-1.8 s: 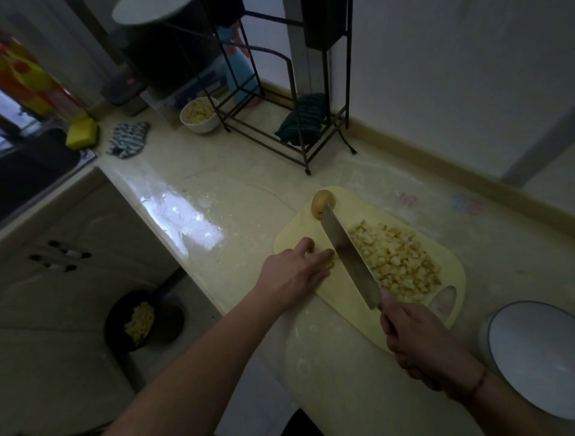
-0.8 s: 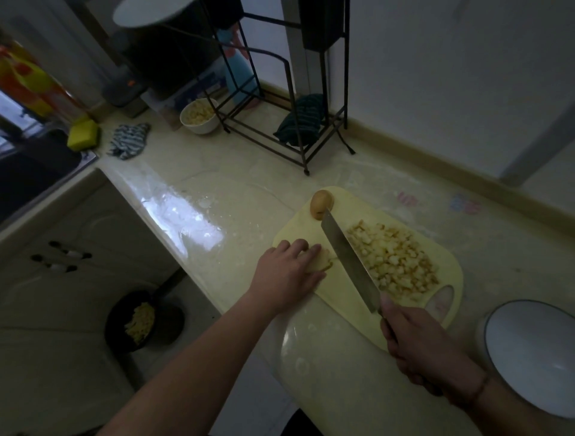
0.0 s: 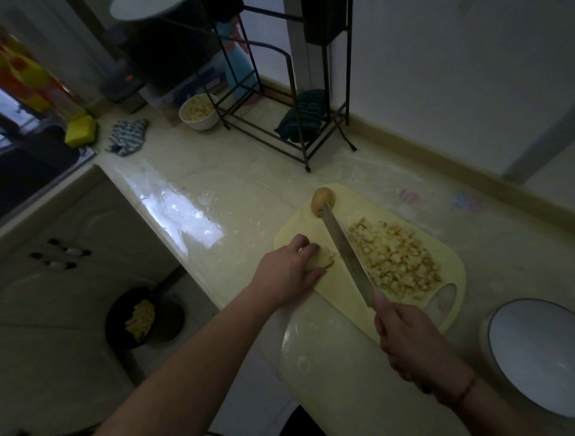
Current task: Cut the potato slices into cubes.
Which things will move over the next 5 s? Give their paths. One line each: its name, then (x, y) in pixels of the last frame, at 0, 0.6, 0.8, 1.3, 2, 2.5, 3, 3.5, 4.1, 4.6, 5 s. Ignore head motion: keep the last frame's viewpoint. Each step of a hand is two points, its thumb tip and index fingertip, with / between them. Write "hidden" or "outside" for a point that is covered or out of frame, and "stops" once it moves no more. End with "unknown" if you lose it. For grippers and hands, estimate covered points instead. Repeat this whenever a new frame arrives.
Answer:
steel cleaver: (348, 256) (353, 257) (347, 255) (338, 254) (342, 266) (349, 257) (332, 258) (338, 267) (347, 259) (327, 263) (325, 261)
left hand: (322, 268)/(314, 244) (322, 267)/(315, 243) (327, 267)/(319, 243) (328, 271)/(322, 250) (326, 269)/(333, 259) (331, 264)/(329, 263) (323, 271)/(325, 265) (325, 267)/(328, 262) (325, 268)/(325, 265) (321, 270)/(322, 265) (321, 269)/(320, 269)
right hand: (373, 287)/(383, 331) (379, 286)/(388, 327) (369, 288)/(379, 330) (363, 294)/(371, 334) (367, 307)/(382, 351) (376, 281)/(381, 325) (360, 295)/(382, 339) (364, 306)/(386, 351) (374, 282)/(381, 327) (355, 300)/(380, 343) (353, 295)/(371, 336)

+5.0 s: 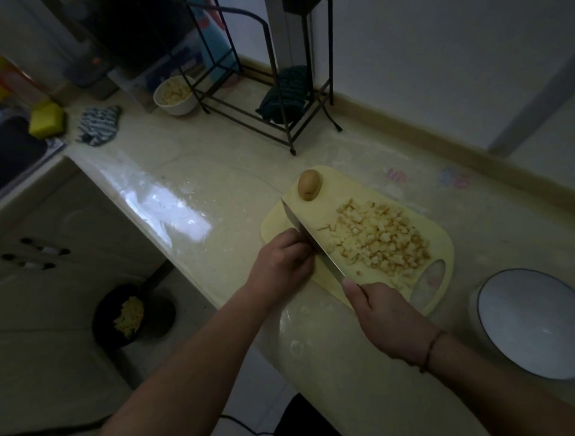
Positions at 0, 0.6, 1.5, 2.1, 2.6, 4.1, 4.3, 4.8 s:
steel cleaver: (314, 243) (324, 240) (329, 248) (333, 243) (313, 241) (307, 234) (326, 232) (310, 242)
left hand: (310, 252)/(310, 252) (312, 254)/(309, 254) (312, 255)/(309, 253) (314, 255)/(308, 251) (306, 256)/(300, 235) (306, 253)/(308, 250) (307, 252)/(306, 252) (305, 256)/(303, 253)
right hand: (343, 275)/(363, 315) (355, 259)/(365, 302) (357, 268)/(368, 310) (364, 266)/(379, 309) (342, 277)/(362, 318) (334, 269)/(355, 309) (356, 258)/(365, 300) (338, 277)/(358, 317)

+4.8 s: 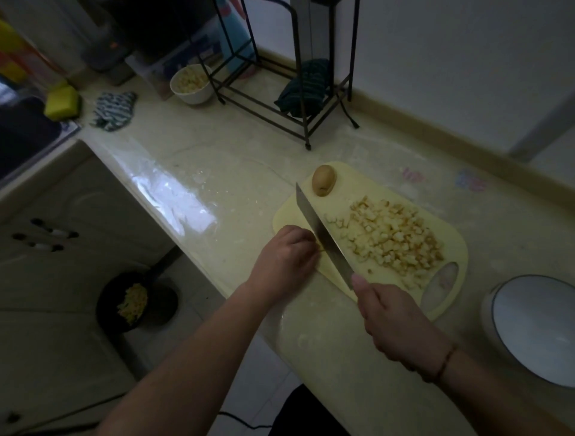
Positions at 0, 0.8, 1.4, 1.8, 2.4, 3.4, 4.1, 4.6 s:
steel cleaver: (325, 237) (334, 230) (317, 239) (318, 242) (328, 231) (307, 229) (370, 247) (382, 255)
left hand: (316, 252)/(314, 248) (317, 251)/(317, 247) (314, 247)/(311, 247) (312, 247)/(313, 244) (314, 245)/(310, 245) (308, 248)/(309, 245) (339, 237)/(339, 232) (282, 226)/(302, 217)
right hand: (353, 273)/(370, 314) (366, 254)/(375, 297) (346, 272)/(367, 313) (346, 277)/(371, 318) (356, 258)/(371, 301) (335, 259)/(354, 296) (397, 285)/(408, 328) (414, 301)/(432, 330)

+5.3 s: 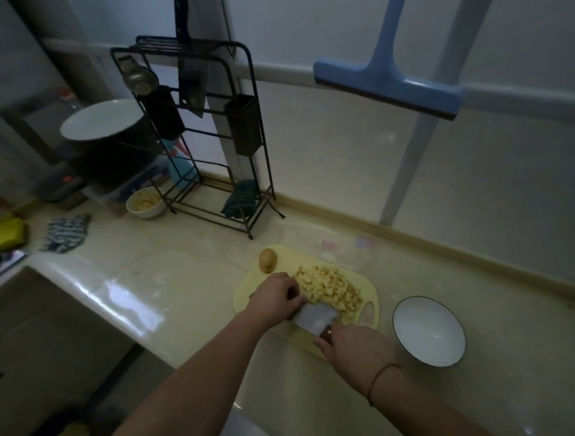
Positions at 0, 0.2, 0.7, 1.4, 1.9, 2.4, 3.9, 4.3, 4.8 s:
steel cleaver: (305, 315) (304, 311) (314, 308) (306, 308) (310, 309) (309, 304) (304, 305) (283, 289) (294, 297)
stack of potato slices: (267, 270) (267, 270) (267, 270) (269, 263) (271, 258) (272, 262) (260, 267) (260, 299) (274, 307)
potato end piece with brown skin: (268, 259) (268, 259) (268, 259) (268, 259) (269, 253) (272, 251) (277, 244) stops
left hand: (306, 295)/(296, 295) (314, 285)/(306, 282) (324, 280)/(308, 284) (292, 272)/(293, 272) (272, 263)/(270, 247) (273, 271)/(274, 250) (267, 258)/(258, 249) (266, 285)/(255, 280) (281, 318)/(267, 288)
right hand: (313, 332)/(328, 329) (313, 329)/(328, 325) (323, 332)/(338, 327) (323, 336)/(340, 326) (325, 336)/(346, 336) (321, 333)/(342, 330) (323, 335)/(349, 349) (300, 308)/(307, 340) (313, 318)/(323, 349)

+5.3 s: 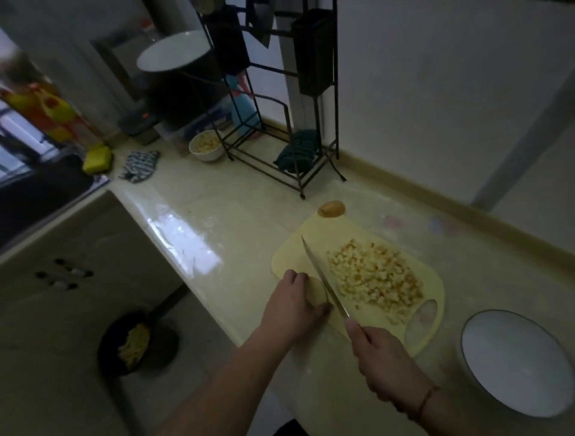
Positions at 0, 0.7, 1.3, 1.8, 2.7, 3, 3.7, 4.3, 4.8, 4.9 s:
steel cleaver: (326, 280) (320, 282) (320, 274) (320, 276) (315, 273) (318, 277) (326, 269) (311, 275) (309, 272) (316, 271)
left hand: (329, 302)/(307, 278) (316, 298)/(317, 286) (318, 291)/(318, 280) (317, 290)/(318, 281) (314, 291)/(314, 283) (312, 292)/(315, 283) (314, 290)/(312, 282) (311, 291)/(310, 287) stops
right hand: (346, 316)/(358, 355) (343, 314)/(362, 353) (341, 309)/(358, 348) (338, 309)/(353, 348) (334, 309)/(351, 346) (341, 315)/(354, 353) (350, 294)/(356, 333) (332, 312)/(349, 349) (327, 304)/(343, 342) (338, 300)/(350, 336)

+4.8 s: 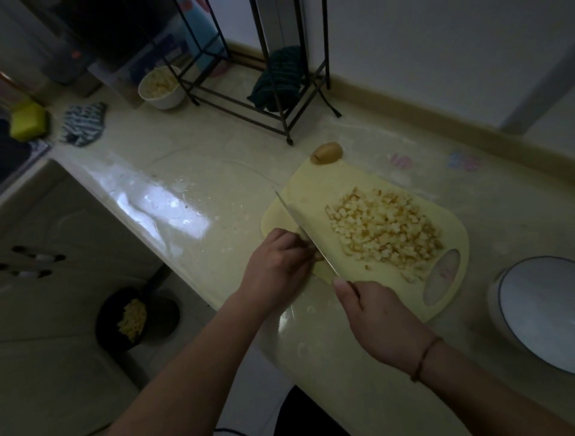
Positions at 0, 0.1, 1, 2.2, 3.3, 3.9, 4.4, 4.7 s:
steel cleaver: (308, 236) (316, 234) (310, 247) (301, 244) (300, 250) (297, 270) (384, 235) (366, 244)
stack of potato slices: (315, 253) (316, 256) (311, 259) (312, 264) (315, 253) (312, 243) (319, 248) (313, 248)
left hand: (312, 254)/(312, 252) (313, 254)/(311, 252) (307, 255)/(309, 251) (303, 256)/(307, 250) (318, 255)/(302, 255) (277, 198)/(278, 199) (314, 258)/(324, 241) (312, 249)/(314, 236)
right hand: (334, 273)/(358, 315) (347, 266)/(366, 307) (341, 288)/(367, 328) (332, 283)/(356, 323) (316, 279)/(332, 292) (315, 303)/(338, 331) (415, 274)/(427, 326) (399, 283)/(414, 333)

